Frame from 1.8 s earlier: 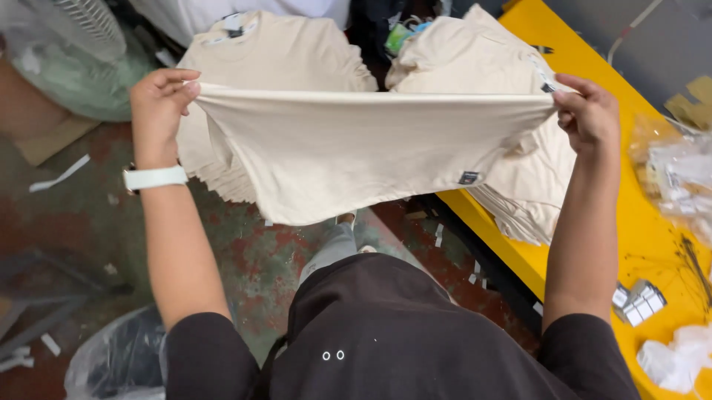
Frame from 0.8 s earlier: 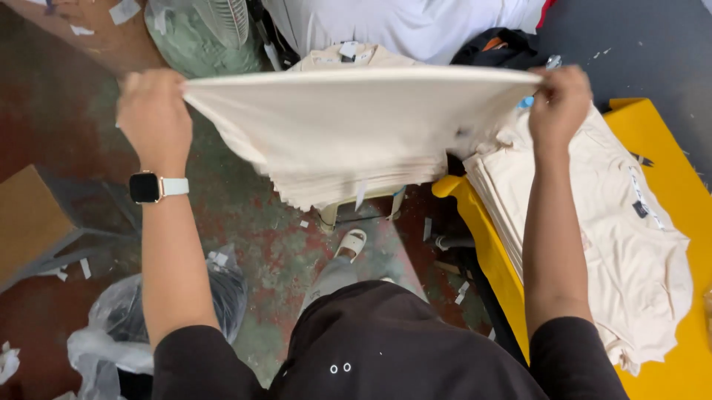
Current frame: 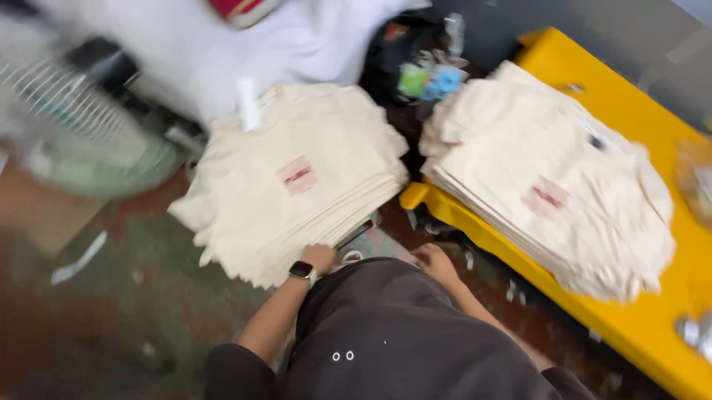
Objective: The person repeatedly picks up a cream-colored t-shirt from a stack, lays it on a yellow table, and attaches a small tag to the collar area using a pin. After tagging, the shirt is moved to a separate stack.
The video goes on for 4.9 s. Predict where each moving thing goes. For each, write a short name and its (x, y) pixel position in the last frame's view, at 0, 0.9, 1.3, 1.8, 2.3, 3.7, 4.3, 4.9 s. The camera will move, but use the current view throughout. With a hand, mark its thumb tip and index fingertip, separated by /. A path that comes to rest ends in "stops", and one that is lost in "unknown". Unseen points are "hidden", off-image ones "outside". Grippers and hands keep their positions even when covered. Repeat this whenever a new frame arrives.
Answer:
cream FUBU t-shirt: (553, 178) (542, 178) (533, 174) stops
small barcode tag: hidden (705, 331) (705, 331) outside (701, 310) (676, 293) outside (711, 282)
long black-and-white hang tag: hidden (711, 337) (711, 337) (711, 337) (711, 337) outside outside (701, 287)
left hand: (332, 257)/(329, 260) (462, 169)/(458, 168) (609, 219)/(601, 212) (703, 320)/(689, 319) outside/(690, 316) (686, 295)/(673, 293) outside outside
right hand: (414, 262)/(411, 254) (609, 258)/(606, 254) (681, 335)/(705, 341) outside/(710, 337) (698, 323)/(699, 329) outside outside outside

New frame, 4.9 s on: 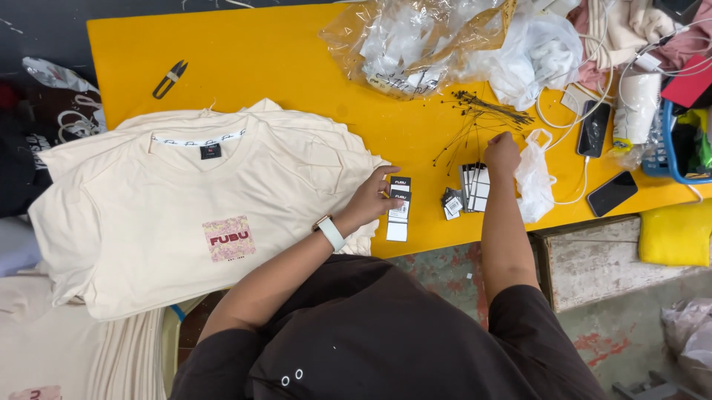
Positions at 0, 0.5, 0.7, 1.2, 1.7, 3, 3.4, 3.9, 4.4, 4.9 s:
small barcode tag: (399, 203) (388, 207) (388, 209) (385, 211) (379, 205) (240, 212) (195, 221) (158, 217) (192, 216) (219, 215)
long black-and-white hang tag: (398, 211) (386, 223) (386, 223) (383, 223) (378, 217) (242, 231) (200, 239) (161, 236) (185, 227) (216, 221)
thin black string pin: hidden hidden hidden hidden (502, 123) (264, 202) (198, 215) (152, 208) (191, 190) (222, 176)
left hand: (402, 204)/(397, 173) (388, 211)/(389, 190) (389, 211)/(390, 190) (387, 211)/(388, 190) (382, 205)/(378, 184) (232, 214)/(224, 200) (185, 221)/(178, 209) (146, 217)/(140, 203) (164, 218)/(168, 211) (214, 218)/(211, 206)
right hand: (492, 139)/(494, 143) (493, 142)/(495, 143) (482, 150)/(487, 153) (516, 119)/(519, 115) (515, 117)/(532, 119) (252, 201)/(252, 197) (196, 213)/(196, 214) (154, 204)/(151, 210) (187, 211)/(177, 202) (214, 146)/(222, 144)

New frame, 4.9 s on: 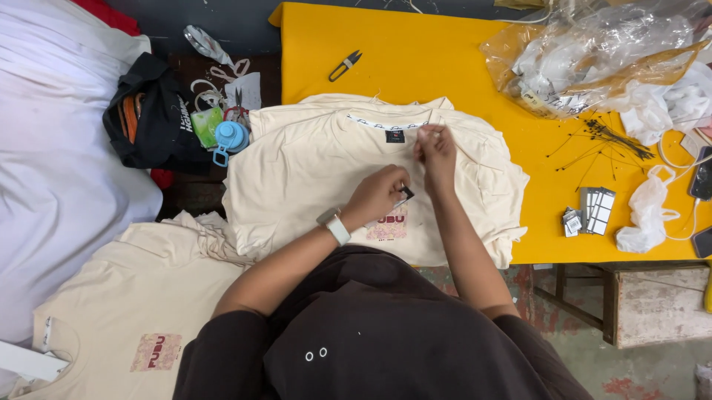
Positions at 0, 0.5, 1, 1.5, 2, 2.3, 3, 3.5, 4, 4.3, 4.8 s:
small barcode tag: (402, 196) (403, 185) (403, 185) (412, 176) (394, 165) (384, 159) (381, 158) (383, 160) (379, 154) (392, 158) (392, 158)
long black-and-white hang tag: (397, 200) (393, 194) (393, 194) (409, 179) (394, 184) (384, 173) (383, 173) (382, 178) (380, 176) (390, 180) (390, 180)
thin black string pin: (416, 159) (414, 140) (409, 138) (410, 140) (375, 128) (380, 137) (378, 138) (376, 137) (372, 131) (381, 151) (381, 151)
left hand: (403, 196)/(405, 185) (392, 135)/(394, 138) (392, 135)/(394, 136) (414, 193)/(420, 192) (403, 176)/(409, 176) (376, 137)/(376, 133) (373, 135)/(374, 134) (372, 136)/(373, 136) (369, 132)/(371, 134) (353, 156)/(354, 150) (253, 269)/(252, 266)
right hand: (421, 130)/(423, 129) (414, 136)/(415, 125) (408, 141)/(407, 119) (415, 149)/(416, 129) (377, 131)/(379, 125) (379, 121)/(379, 118) (375, 124)/(373, 126) (372, 128)/(372, 123) (369, 126)/(367, 124) (432, 168)/(433, 154) (534, 253)/(540, 254)

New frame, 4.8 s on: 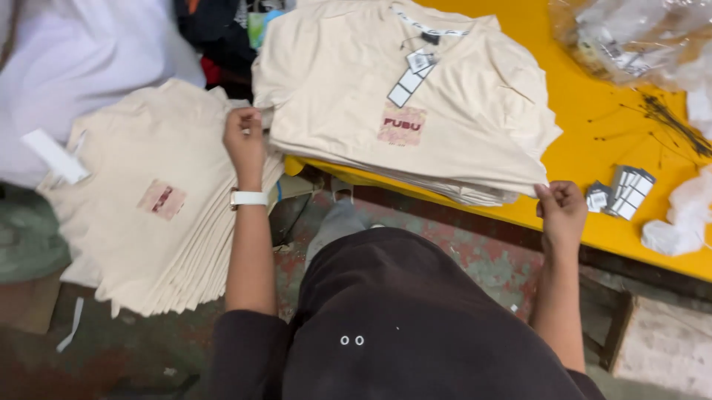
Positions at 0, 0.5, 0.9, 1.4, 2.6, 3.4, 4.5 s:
cream FUBU t-shirt: (395, 102) (400, 100) (336, 198) (194, 201) (108, 208) (157, 216) (219, 158)
cream FUBU t-shirt: hidden hidden (422, 90) (422, 90) (422, 90) (422, 90) (392, 104)
left hand: (256, 115)/(254, 109) (263, 121)/(259, 126) (63, 246)/(41, 257) outside (104, 336)/(94, 332) (149, 309)/(125, 315) (370, 38)/(380, 9)
right hand: (536, 185)/(542, 187) (572, 172)/(590, 163) (572, 80)/(579, 74) (405, 113)/(393, 111) (230, 147)/(214, 135) (254, 172)/(240, 165) (462, 73)/(474, 42)

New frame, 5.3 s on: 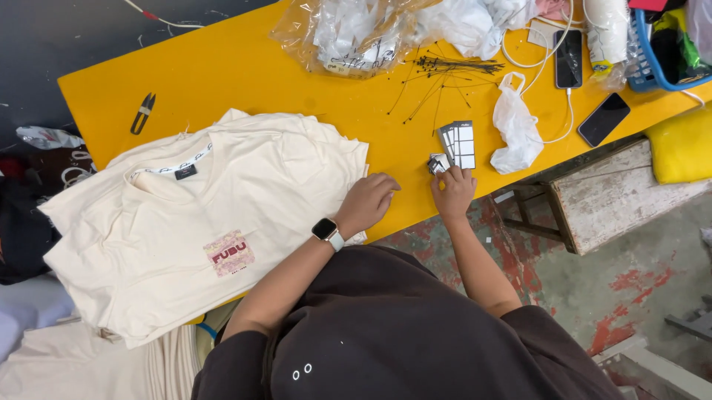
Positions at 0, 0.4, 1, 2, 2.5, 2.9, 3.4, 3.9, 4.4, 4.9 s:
small barcode tag: (439, 164) (442, 165) (396, 184) (385, 171) (368, 171) (342, 206) (257, 274) (207, 270) (135, 250) (134, 245)
long black-and-white hang tag: (463, 146) (463, 146) (468, 148) (388, 186) (367, 182) (342, 216) (263, 279) (225, 272) (163, 253) (162, 249)
thin black string pin: hidden hidden hidden (405, 99) (375, 145) (370, 171) (290, 224) (229, 224) (169, 224) (146, 225)
left hand: (392, 193)/(400, 190) (420, 185)/(420, 184) (402, 185)/(397, 185) (384, 169)/(377, 153) (368, 167)/(369, 159) (343, 200)/(346, 190) (261, 265)/(261, 258) (213, 264)/(210, 248) (145, 240)/(136, 226) (143, 235)/(135, 222)
right hand: (437, 174)/(439, 176) (442, 169)/(442, 175) (464, 139)/(477, 139) (403, 107)/(399, 97) (374, 141)/(373, 145) (369, 169)/(369, 171) (325, 193)/(323, 196) (238, 173)/(233, 172) (175, 220)/(170, 214) (144, 224)/(146, 224)

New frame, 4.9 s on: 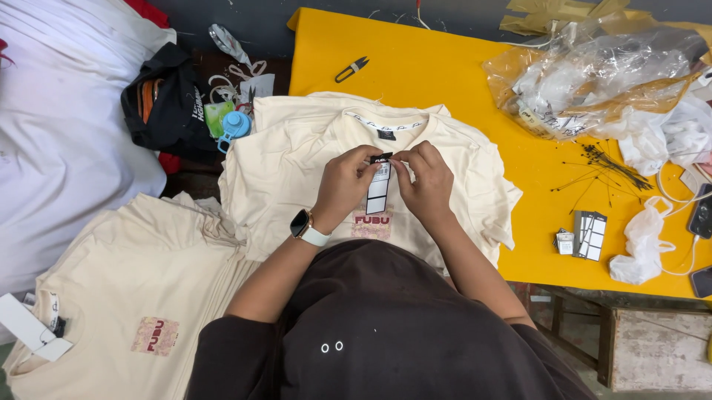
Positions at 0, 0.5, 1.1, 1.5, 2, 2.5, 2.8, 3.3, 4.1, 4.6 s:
small barcode tag: (380, 170) (381, 178) (392, 179) (399, 179) (399, 179) (399, 179) (399, 179) (399, 179) (386, 162) (379, 151)
long black-and-white hang tag: (378, 186) (378, 197) (358, 173) (389, 192) (389, 192) (389, 192) (389, 192) (389, 192) (384, 186) (377, 168)
thin black string pin: (395, 159) (388, 165) (398, 147) (404, 137) (403, 133) (401, 133) (402, 135) (400, 142) (368, 126) (374, 129)
left hand: (375, 165)/(380, 152) (381, 173)/(385, 159) (402, 189)/(402, 192) (382, 158)/(386, 145) (382, 133)/(382, 131) (382, 134)/(383, 133) (382, 133)/(384, 133) (383, 135)/(386, 132) (396, 165)/(399, 165) (369, 134)/(366, 133)
right hand: (394, 157)/(395, 158) (390, 165)/(392, 167) (402, 171)/(396, 171) (411, 130)/(408, 124) (405, 138)/(408, 120) (407, 135)/(404, 120) (401, 138)/(398, 124) (401, 152)/(400, 125) (369, 128)/(368, 123) (375, 122)/(377, 121)

